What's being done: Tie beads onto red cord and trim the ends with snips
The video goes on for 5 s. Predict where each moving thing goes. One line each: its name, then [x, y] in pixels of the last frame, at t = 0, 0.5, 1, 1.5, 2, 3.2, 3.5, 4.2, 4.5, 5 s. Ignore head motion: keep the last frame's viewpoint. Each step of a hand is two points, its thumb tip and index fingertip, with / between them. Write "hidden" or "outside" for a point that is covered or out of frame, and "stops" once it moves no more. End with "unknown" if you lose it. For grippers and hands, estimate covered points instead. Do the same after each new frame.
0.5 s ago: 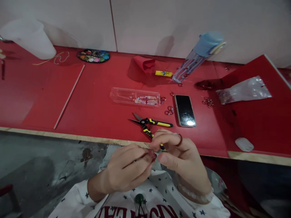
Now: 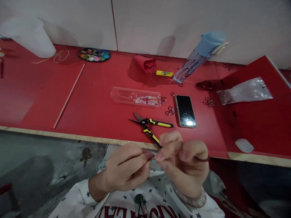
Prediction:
red cord ring with purple bead: [151, 157] [156, 164] [151, 163] [149, 160] [148, 160] [153, 159] [158, 161] [150, 159] [149, 161] [147, 156]
left hand: [148, 158]/[153, 162] [153, 166]/[159, 169] [148, 164]/[150, 167] [148, 163]/[149, 165] [145, 159]/[148, 161] [152, 156]/[147, 166] [156, 160]/[159, 164] [145, 157]/[148, 161] [144, 158]/[147, 162] [141, 153]/[146, 158]
right hand: [162, 159]/[180, 162] [155, 154]/[172, 138] [170, 144]/[177, 130] [155, 155]/[150, 156] [152, 165]/[149, 168] [159, 138]/[163, 150] [156, 132]/[161, 151] [159, 159]/[154, 147] [152, 161]/[148, 151] [148, 157]/[144, 158]

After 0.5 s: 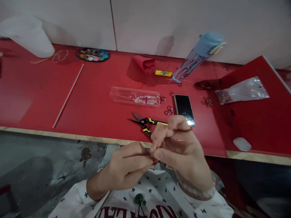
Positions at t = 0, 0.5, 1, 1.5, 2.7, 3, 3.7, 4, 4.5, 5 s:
red cord ring with purple bead: [155, 162] [149, 161] [148, 158] [146, 158] [152, 157] [156, 159] [149, 157] [147, 159] [146, 154] [146, 154]
left hand: [152, 163]/[158, 167] [146, 161]/[148, 164] [147, 160]/[147, 163] [144, 156]/[146, 159] [151, 154]/[146, 164] [154, 158]/[158, 162] [144, 155]/[147, 159] [143, 156]/[146, 160] [140, 151]/[145, 156] [142, 150]/[142, 158]
right hand: [153, 151]/[170, 135] [168, 142]/[175, 128] [154, 153]/[149, 154] [150, 162]/[148, 166] [158, 137]/[162, 148] [154, 130]/[160, 149] [157, 157]/[153, 145] [151, 159]/[147, 149] [147, 155]/[143, 156] [148, 150]/[146, 147]

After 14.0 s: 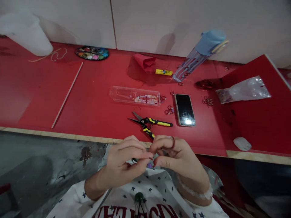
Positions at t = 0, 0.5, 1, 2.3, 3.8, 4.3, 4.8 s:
red cord ring with purple bead: [151, 163] [151, 160] [153, 160] [151, 157] [150, 161] [155, 166] [153, 164]
right hand: [151, 163]/[151, 157] [149, 160]/[153, 156] [152, 153]/[155, 158] [155, 147]/[151, 150] [150, 156]/[153, 161] [154, 135]/[163, 152] [147, 134]/[157, 151]

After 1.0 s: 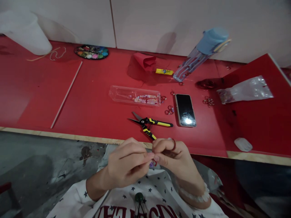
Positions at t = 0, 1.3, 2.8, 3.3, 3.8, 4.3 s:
red cord ring with purple bead: [153, 163] [151, 159] [150, 164] [154, 169] [153, 167] [149, 159]
left hand: [150, 157]/[155, 158] [147, 155]/[153, 156] [147, 157]/[149, 165] [152, 160]/[155, 166] [148, 161]/[154, 166] [147, 155]/[151, 157]
right hand: [152, 156]/[155, 161] [155, 149]/[151, 152] [150, 159]/[153, 164] [154, 137]/[164, 154] [147, 136]/[157, 153] [163, 162]/[164, 150]

